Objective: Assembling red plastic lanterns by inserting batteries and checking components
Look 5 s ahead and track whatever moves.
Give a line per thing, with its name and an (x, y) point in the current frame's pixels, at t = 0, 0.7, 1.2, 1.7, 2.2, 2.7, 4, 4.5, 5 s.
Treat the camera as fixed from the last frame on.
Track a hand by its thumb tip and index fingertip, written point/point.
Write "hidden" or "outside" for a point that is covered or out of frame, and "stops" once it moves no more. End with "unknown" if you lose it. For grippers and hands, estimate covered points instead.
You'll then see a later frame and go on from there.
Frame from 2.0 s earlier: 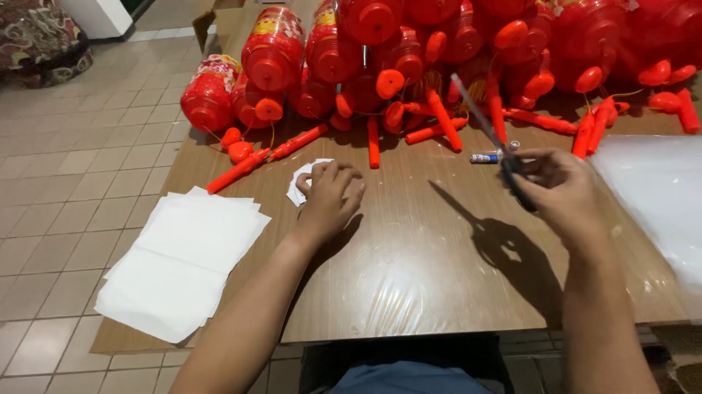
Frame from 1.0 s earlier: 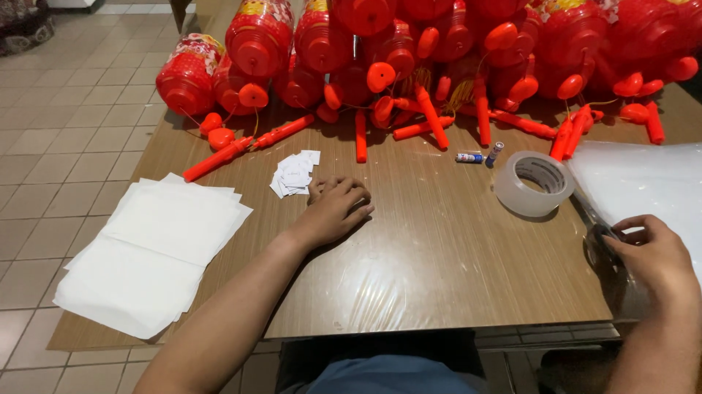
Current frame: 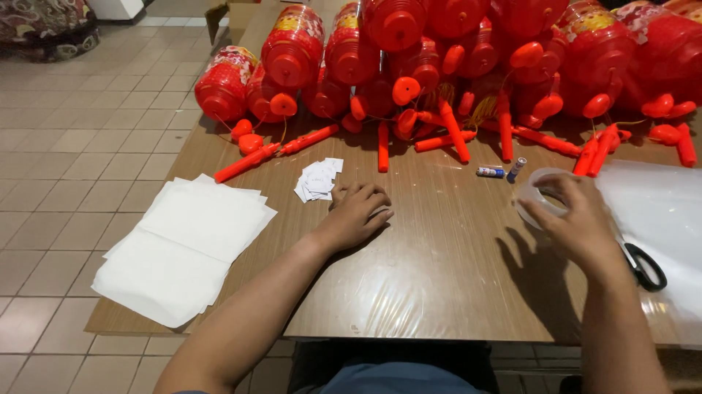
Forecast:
red plastic lantern: (393, 20) (393, 20) outside outside (383, 59) (448, 157) (472, 172) stops
red lantern handle tube: hidden hidden hidden (414, 112) (403, 240) (358, 238) (380, 226) (388, 231) (375, 245)
red handle screw cap: hidden hidden hidden hidden (406, 198) (397, 223) (412, 223) (418, 226) (407, 242)
left hand: (391, 212)/(386, 212) (392, 216)/(390, 210) (395, 214)/(393, 211) (393, 211)/(391, 207) (404, 227)/(418, 207) (381, 250)/(382, 244) (390, 245)/(398, 220) (399, 246)/(394, 230) (391, 263)/(380, 268)
right hand: (523, 201)/(535, 188) (394, 60)/(414, 55) (413, 15)/(411, 17) outside (482, 56)/(469, 63) (516, 167)/(508, 170) (402, 213)/(422, 240) (403, 227)/(422, 238) (396, 256)/(403, 242)

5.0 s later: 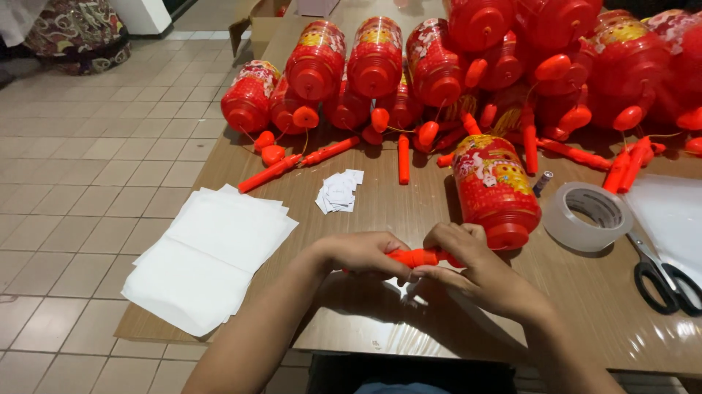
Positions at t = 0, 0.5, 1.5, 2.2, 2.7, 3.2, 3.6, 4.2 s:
red lantern handle tube: (397, 259) (393, 259) (394, 263) (388, 263) (388, 266) (392, 254) (395, 252) (362, 198)
red handle screw cap: (430, 257) (428, 257) (431, 261) (426, 262) (427, 266) (436, 253) (435, 251) (381, 280)
left hand: (413, 278)/(402, 282) (409, 278)/(399, 279) (413, 283)/(408, 286) (401, 286)/(398, 281) (401, 289)/(402, 285) (410, 275)/(422, 239) (415, 260)/(417, 260) (371, 169)/(385, 170)
right hand: (419, 271)/(426, 257) (426, 275)/(429, 259) (420, 289)/(426, 253) (414, 285)/(419, 259) (424, 280)/(422, 267) (424, 268)/(432, 256) (427, 266)/(435, 253) (372, 289)/(384, 285)

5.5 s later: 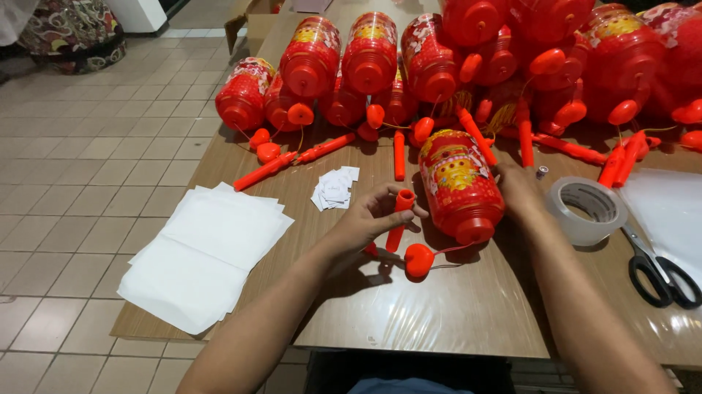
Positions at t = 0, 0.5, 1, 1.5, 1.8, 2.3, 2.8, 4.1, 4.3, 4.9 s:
red lantern handle tube: (399, 220) (402, 225) (407, 231) (406, 229) (404, 227) (404, 228) (404, 233) (396, 223) (390, 220) (360, 191)
blue and silver AA battery: hidden hidden (438, 190) (415, 199) hidden hidden hidden hidden hidden hidden
blue and silver AA battery: (541, 173) (541, 173) (541, 173) (541, 173) (541, 173) (537, 178) (536, 180) (412, 195) (403, 190) (355, 159)
left hand: (413, 215)/(418, 197) (414, 219)/(419, 201) (422, 232)/(422, 214) (421, 228)/(422, 204) (420, 225)/(420, 206) (415, 218)/(422, 189) (414, 216)/(410, 201) (415, 221)/(413, 197) (410, 209)/(405, 187) (369, 173)/(360, 158)
right hand: (493, 193)/(489, 180) (505, 167)/(508, 152) (449, 172)/(454, 153) (423, 189)/(423, 163) (462, 159)/(464, 142) (534, 176)/(541, 165) (543, 176)/(541, 176) (414, 202)/(418, 187) (416, 188)/(414, 166) (373, 255)/(378, 239)

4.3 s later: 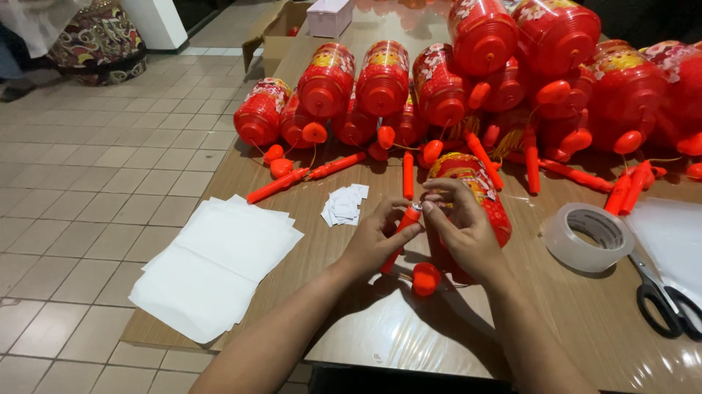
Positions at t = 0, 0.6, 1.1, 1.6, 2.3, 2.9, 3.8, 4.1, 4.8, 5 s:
red lantern handle tube: (400, 238) (372, 207) (379, 198) (401, 218) (406, 235) (407, 245) (407, 241) stops
red handle screw cap: hidden (379, 257) (400, 240) (434, 219) (432, 235) (432, 244) (435, 239) stops
blue and silver AA battery: (416, 208) (371, 177) (386, 183) (418, 215) hidden hidden hidden hidden hidden hidden
left hand: (420, 227)/(416, 206) (381, 190)/(373, 176) (387, 196)/(385, 179) (412, 223)/(416, 208) (412, 243)/(413, 234) (412, 248)/(418, 247) (415, 244)/(422, 238) (413, 238)/(421, 239) (413, 242)/(420, 240) (417, 244)/(420, 235)
right hand: (426, 207)/(425, 185) (381, 271)/(386, 255) (398, 247)/(401, 235) (426, 226)/(424, 215) (424, 245)/(420, 223) (423, 258)/(419, 241) (426, 251)/(422, 238) (427, 252)/(423, 234) (424, 251)/(420, 239) (427, 245)/(421, 238)

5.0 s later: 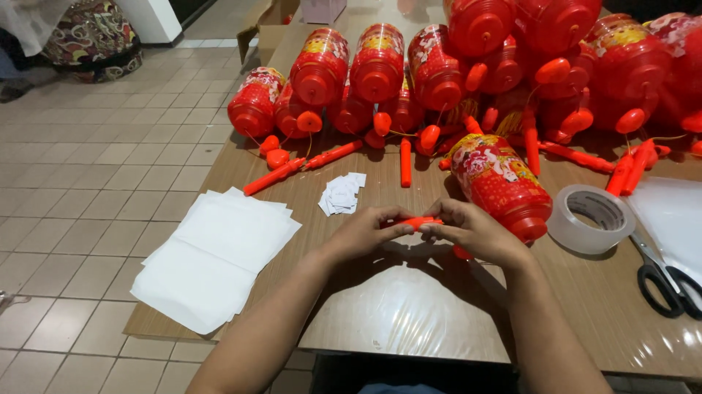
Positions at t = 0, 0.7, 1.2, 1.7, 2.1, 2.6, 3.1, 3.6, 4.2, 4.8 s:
right hand: (422, 232)/(417, 225) (422, 225)/(417, 221) (420, 238)/(416, 220) (416, 231)/(413, 226) (415, 220)/(415, 233) (423, 217)/(423, 231) (425, 232)/(418, 221) (422, 237)/(415, 213) (420, 237)/(416, 221) (418, 217)/(412, 225)

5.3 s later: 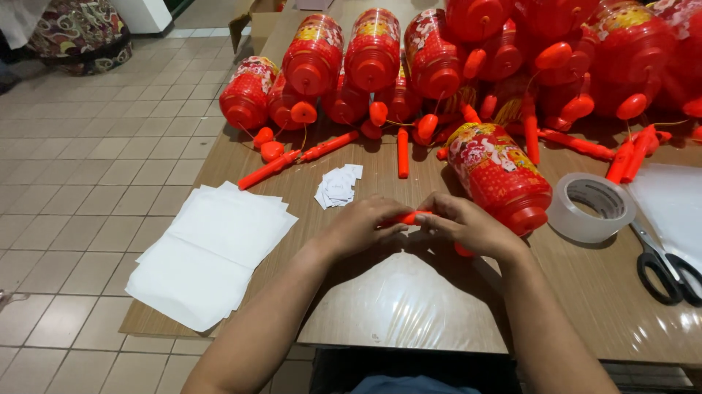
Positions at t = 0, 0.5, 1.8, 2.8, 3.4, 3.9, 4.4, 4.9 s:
left hand: (409, 229)/(413, 213) (407, 229)/(410, 217) (413, 235)/(416, 221) (412, 235)/(415, 223) (411, 236)/(412, 226) (412, 235)/(415, 228) (412, 237)/(414, 228) (417, 248)/(422, 226)
right hand: (419, 221)/(415, 218) (414, 232)/(414, 215) (423, 230)/(416, 229) (418, 228)/(412, 234) (416, 242)/(412, 228) (421, 232)/(413, 237) (421, 236)/(422, 228) (433, 222)/(435, 236)

